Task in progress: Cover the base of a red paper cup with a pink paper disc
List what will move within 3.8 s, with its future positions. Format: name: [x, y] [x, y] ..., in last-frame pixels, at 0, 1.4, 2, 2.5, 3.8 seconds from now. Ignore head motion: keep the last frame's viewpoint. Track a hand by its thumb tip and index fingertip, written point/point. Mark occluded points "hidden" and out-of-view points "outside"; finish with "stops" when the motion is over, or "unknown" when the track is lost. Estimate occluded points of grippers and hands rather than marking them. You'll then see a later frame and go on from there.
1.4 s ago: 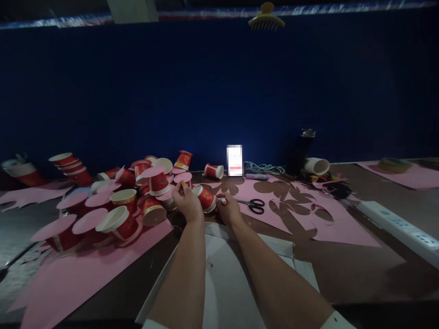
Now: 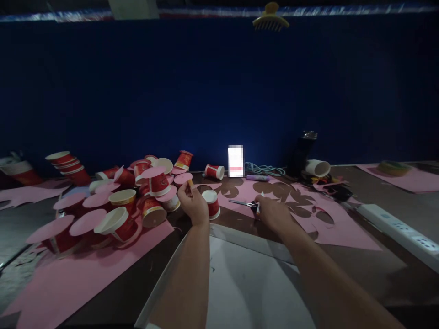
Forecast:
red paper cup: [211, 205] hidden hidden [214, 195] [239, 207]
white marker pen: [257, 206] [244, 203] [243, 204] [239, 219] [268, 186]
orange marker cap: [191, 185] [212, 185] [207, 181] [202, 177] hidden
black-handled scissors: [250, 206] [295, 204] stops
pink paper sheet with scalloped cutouts: [245, 196] [252, 198] [250, 198] [235, 202] [251, 210]
left hand: [191, 183]/[187, 182] [212, 190]/[212, 181] [215, 190]/[216, 181] [203, 184]/[202, 173] [234, 190]/[236, 184]
right hand: [260, 211]/[257, 203] [241, 213]/[240, 211] [243, 217]/[240, 214] [234, 221]/[232, 217] [265, 180]/[261, 180]

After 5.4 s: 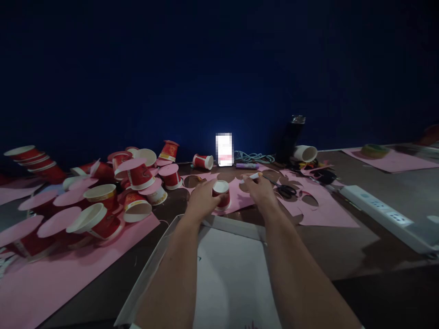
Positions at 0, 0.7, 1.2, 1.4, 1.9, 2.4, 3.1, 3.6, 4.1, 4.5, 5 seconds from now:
white marker pen: [251, 178] [248, 177] [235, 192] [233, 197] [234, 196] [236, 196] [234, 194] stops
right hand: [245, 176]/[242, 178] [241, 176]/[239, 179] [230, 193]/[233, 200] [228, 202]/[225, 206] [231, 200]/[229, 204] [233, 198]/[229, 202] [232, 193]/[227, 190] stops

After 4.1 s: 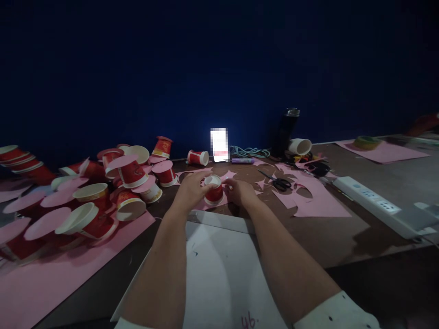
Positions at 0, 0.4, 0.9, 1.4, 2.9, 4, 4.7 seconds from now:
white marker pen: [227, 186] [227, 186] [227, 186] hidden [222, 198] [235, 185] [236, 180]

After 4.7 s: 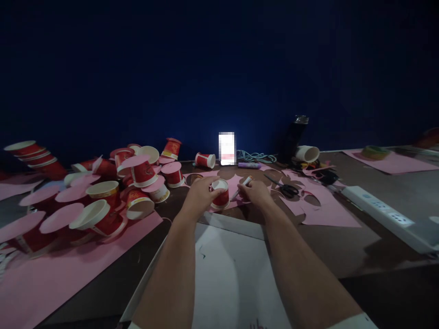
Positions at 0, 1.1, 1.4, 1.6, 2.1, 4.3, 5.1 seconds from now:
white marker pen: [244, 185] [241, 181] [240, 180] [238, 178] [236, 176] [227, 174] hidden
right hand: [238, 185]/[240, 192] [234, 182]/[233, 190] [233, 181]/[233, 187] [231, 179]/[233, 183] [228, 179]/[231, 182] [219, 182]/[225, 182] [209, 185]/[207, 184]

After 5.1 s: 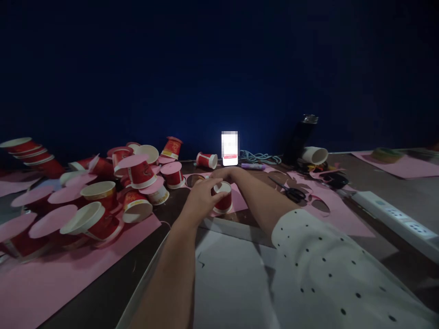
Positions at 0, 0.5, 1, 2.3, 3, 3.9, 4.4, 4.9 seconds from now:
red paper cup: [222, 198] [223, 197] [223, 198] [199, 183] [197, 182] [189, 183] stops
white marker pen: hidden hidden [247, 151] [251, 180] [248, 179] [244, 179] stops
left hand: [226, 191]/[224, 179] [224, 191]/[224, 180] [228, 192]/[224, 181] [198, 179]/[196, 169] [199, 180]/[201, 174] [216, 179]/[217, 180] [214, 184]/[213, 180] [214, 184]/[212, 178]

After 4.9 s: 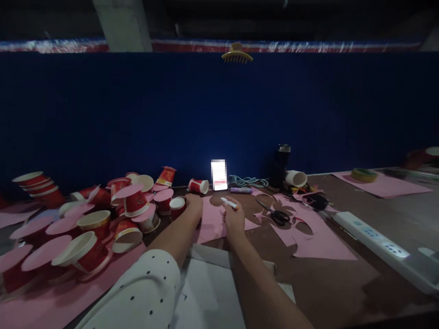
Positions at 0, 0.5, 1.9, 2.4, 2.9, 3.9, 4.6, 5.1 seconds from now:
white marker pen: [229, 203] [234, 197] [219, 206] [231, 204] [234, 205] [240, 209] stops
orange marker cap: hidden [208, 198] [202, 211] [213, 203] [217, 204] [227, 206] stops
black-handled scissors: [274, 215] [274, 215] [274, 215] [274, 215] [274, 215] [275, 199] [220, 197] [212, 206]
pink paper sheet with scalloped cutouts: [215, 220] [215, 220] [215, 220] [215, 220] [217, 220] [212, 212] [180, 181] [183, 188]
left hand: [204, 209]/[203, 203] [211, 201]/[211, 199] [208, 208]/[207, 209] [209, 210]/[207, 205] [201, 228]/[199, 227] [207, 225]/[201, 230] [190, 199]/[187, 199] [193, 201]/[190, 199]
right hand: [224, 203]/[227, 198] [234, 193]/[232, 199] [220, 198]/[223, 208] [234, 196]/[235, 205] unknown

